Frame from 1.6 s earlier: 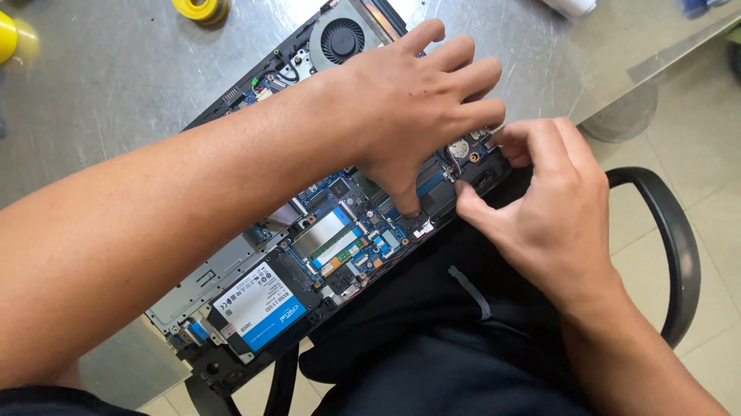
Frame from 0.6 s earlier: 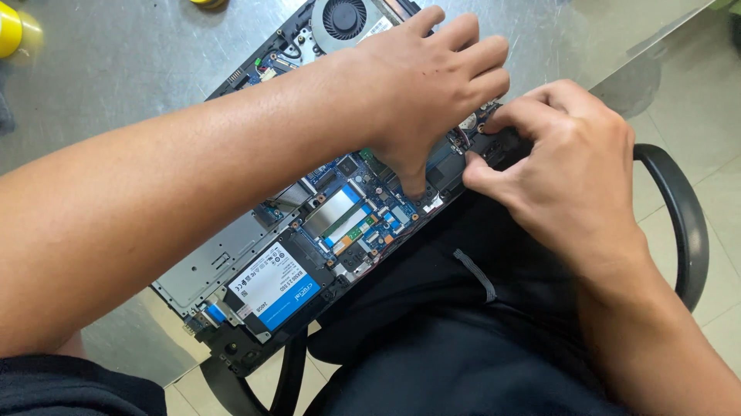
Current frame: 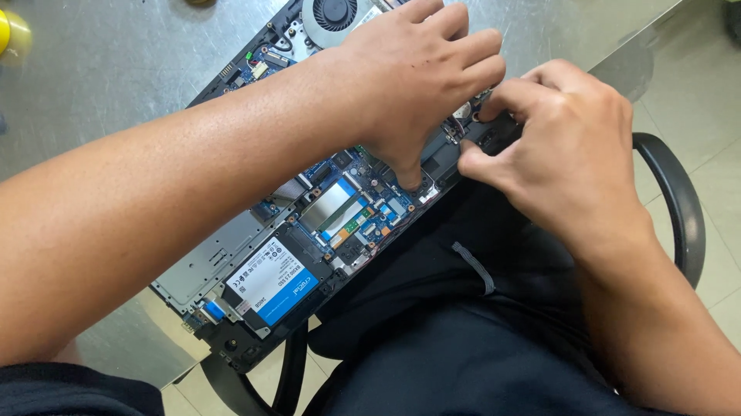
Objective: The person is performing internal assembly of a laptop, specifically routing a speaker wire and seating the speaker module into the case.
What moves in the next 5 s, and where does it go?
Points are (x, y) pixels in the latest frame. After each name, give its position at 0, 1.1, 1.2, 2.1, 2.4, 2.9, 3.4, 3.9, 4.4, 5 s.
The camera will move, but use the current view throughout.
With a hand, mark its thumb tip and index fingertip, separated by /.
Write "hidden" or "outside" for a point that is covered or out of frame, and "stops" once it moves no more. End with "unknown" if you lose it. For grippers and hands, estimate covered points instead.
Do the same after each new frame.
black laptop speaker module with wires: (471, 141) (475, 158) (478, 157) (481, 182) (478, 181) (482, 181) (483, 182) (485, 184) (496, 186) (500, 191)
left hand: (404, 188)/(473, 82) (404, 176)/(480, 80) (421, 175)/(457, 82) (450, 222)/(442, 200) (446, 217)/(443, 205) (434, 215)/(438, 214) (437, 215)/(443, 213) (442, 213)/(449, 206) (448, 212)/(454, 208) (458, 222)/(455, 222)
right hand: (472, 142)/(486, 116) (482, 163)/(506, 142) (485, 163)/(508, 141) (488, 175)/(511, 161) (487, 179)/(508, 163) (493, 178)/(517, 166) (492, 185)/(518, 173) (490, 189)/(526, 180) (501, 193)/(543, 185) (502, 198)/(543, 188)

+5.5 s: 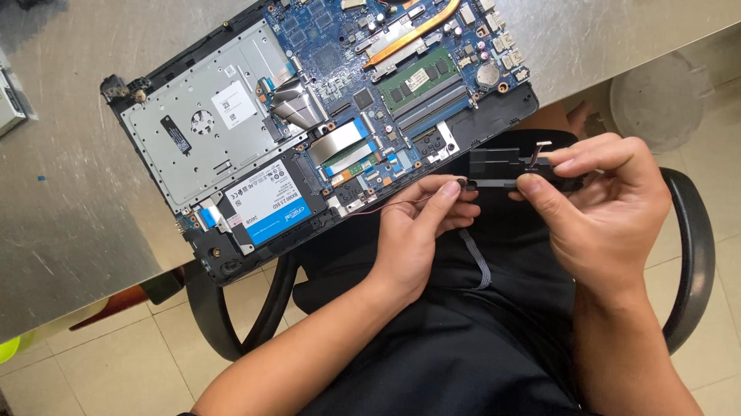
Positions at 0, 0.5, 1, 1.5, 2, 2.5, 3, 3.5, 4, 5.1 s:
black laptop speaker module with wires: (520, 166) (517, 171) (517, 180) (523, 175) (520, 175) (522, 175) (517, 184) (513, 184) (506, 183) (504, 179)
left hand: (454, 188)/(462, 185) (456, 191)/(461, 183) (467, 200)/(469, 195) (459, 200)/(468, 194) (452, 190)/(462, 187) (459, 193)/(467, 189) (463, 200)/(463, 199) (454, 209)/(463, 205) (444, 204)/(445, 204) (453, 209)/(441, 185)
right hand: (521, 172)/(568, 171) (520, 176)/(565, 174) (519, 190)/(565, 181) (529, 180)/(571, 171) (524, 186)/(565, 180) (524, 185)/(569, 182) (520, 194)/(564, 191) (519, 187)/(562, 181) (514, 188)/(551, 178) (507, 182)/(549, 159)

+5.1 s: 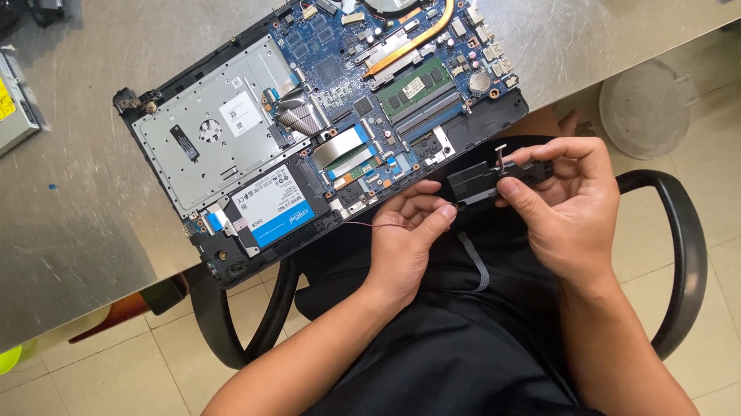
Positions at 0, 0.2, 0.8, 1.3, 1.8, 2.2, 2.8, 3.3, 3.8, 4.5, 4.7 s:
black laptop speaker module with wires: (499, 179) (497, 180) (497, 180) (496, 181) (489, 200) (482, 204) (492, 184) (488, 187) (485, 189) (493, 186) (494, 188)
left hand: (451, 210)/(439, 187) (454, 211)/(444, 193) (458, 214)/(447, 192) (454, 215)/(443, 197) (457, 222)/(444, 206) (453, 221)/(441, 204) (446, 217)/(434, 196) (443, 214)/(432, 188) (436, 211)/(429, 191) (437, 209)/(418, 202) (439, 211)/(423, 187)
right hand: (502, 181)/(540, 158) (500, 182)/(539, 159) (498, 182)/(548, 146) (497, 185)/(550, 159) (528, 201)/(549, 190) (508, 211)/(544, 196) (525, 172)/(548, 163) (524, 176)/(547, 165) (520, 178)/(544, 169) (524, 174)/(553, 170) (524, 178)/(556, 172)

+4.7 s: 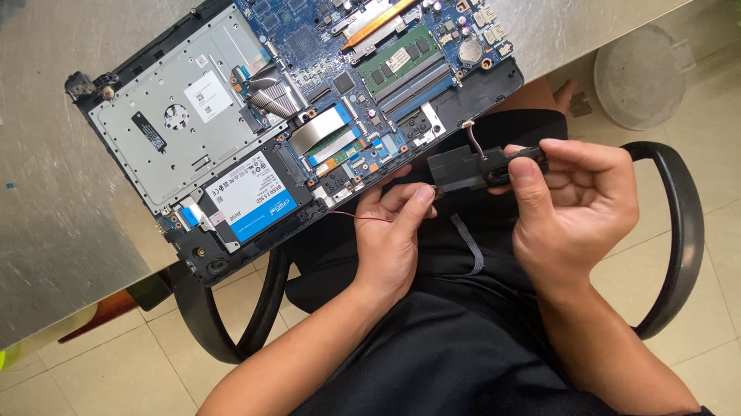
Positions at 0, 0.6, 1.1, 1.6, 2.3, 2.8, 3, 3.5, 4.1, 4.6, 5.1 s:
left hand: (427, 194)/(410, 168) (427, 190)/(410, 170) (436, 199)/(423, 169) (438, 197)/(424, 173) (438, 199)/(423, 167) (441, 199)/(421, 165) (442, 201)/(422, 170) (442, 201)/(423, 171) (437, 202)/(427, 193) (432, 199)/(436, 198) (433, 198)/(417, 175)
right hand: (517, 155)/(551, 148) (512, 169)/(545, 168) (534, 156)/(568, 153) (529, 161)/(563, 158) (529, 163)/(566, 158) (530, 163)/(566, 157) (525, 161)/(561, 154) (521, 156)/(555, 151) (519, 160)/(555, 153) (501, 168)/(554, 146) (498, 172)/(552, 151)

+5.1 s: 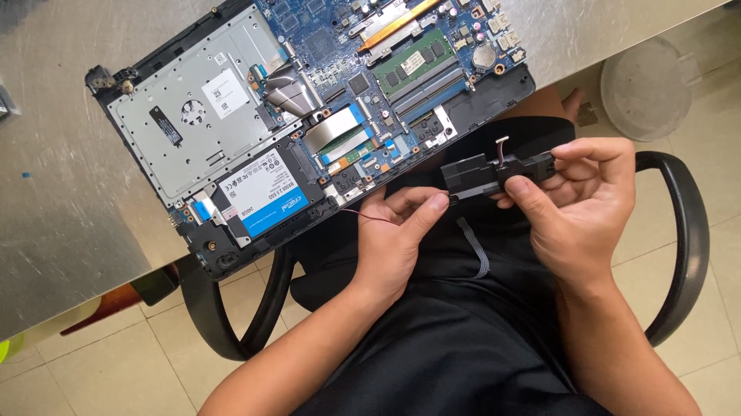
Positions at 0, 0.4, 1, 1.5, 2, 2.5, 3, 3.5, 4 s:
black laptop speaker module with wires: (498, 174) (500, 174) (498, 176) (495, 174) (499, 177) (501, 174) (496, 171) (457, 218) (440, 229)
left hand: (443, 201)/(427, 177) (442, 195)/(435, 188) (446, 200)/(431, 189) (447, 203)/(426, 173) (451, 203)/(442, 203) (447, 205)/(421, 170) (421, 230)/(433, 181) (441, 223)/(428, 203) (421, 224)/(423, 220)
right hand: (509, 176)/(563, 157) (509, 179)/(564, 161) (508, 182)/(565, 161) (506, 179)/(560, 156) (511, 182)/(569, 163) (512, 180)/(569, 160) (506, 191)/(546, 181) (446, 243)/(492, 228) (445, 228)/(451, 200)

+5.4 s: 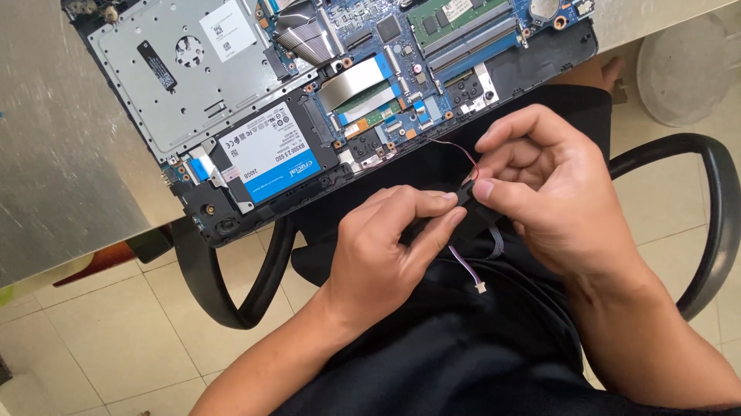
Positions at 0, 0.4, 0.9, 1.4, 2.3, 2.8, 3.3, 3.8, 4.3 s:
black laptop speaker module with wires: (465, 217) (468, 214) (479, 203) (509, 167) (568, 39) (539, 51) (536, 63) stops
left hand: (460, 215)/(447, 210) (460, 212)/(451, 203) (462, 200)/(442, 185) (503, 177)/(437, 150) (459, 210)/(451, 207) (490, 116)/(464, 67) (484, 106)/(475, 71) (494, 101)/(478, 60) (503, 101)/(469, 53)
right hand: (472, 184)/(487, 148) (498, 185)/(520, 148) (509, 221)/(514, 156) (522, 212)/(540, 164) (614, 62)/(612, 12) (570, 68)/(591, 27) (568, 77)/(588, 36) (576, 79)/(589, 37) (579, 71)/(582, 39)

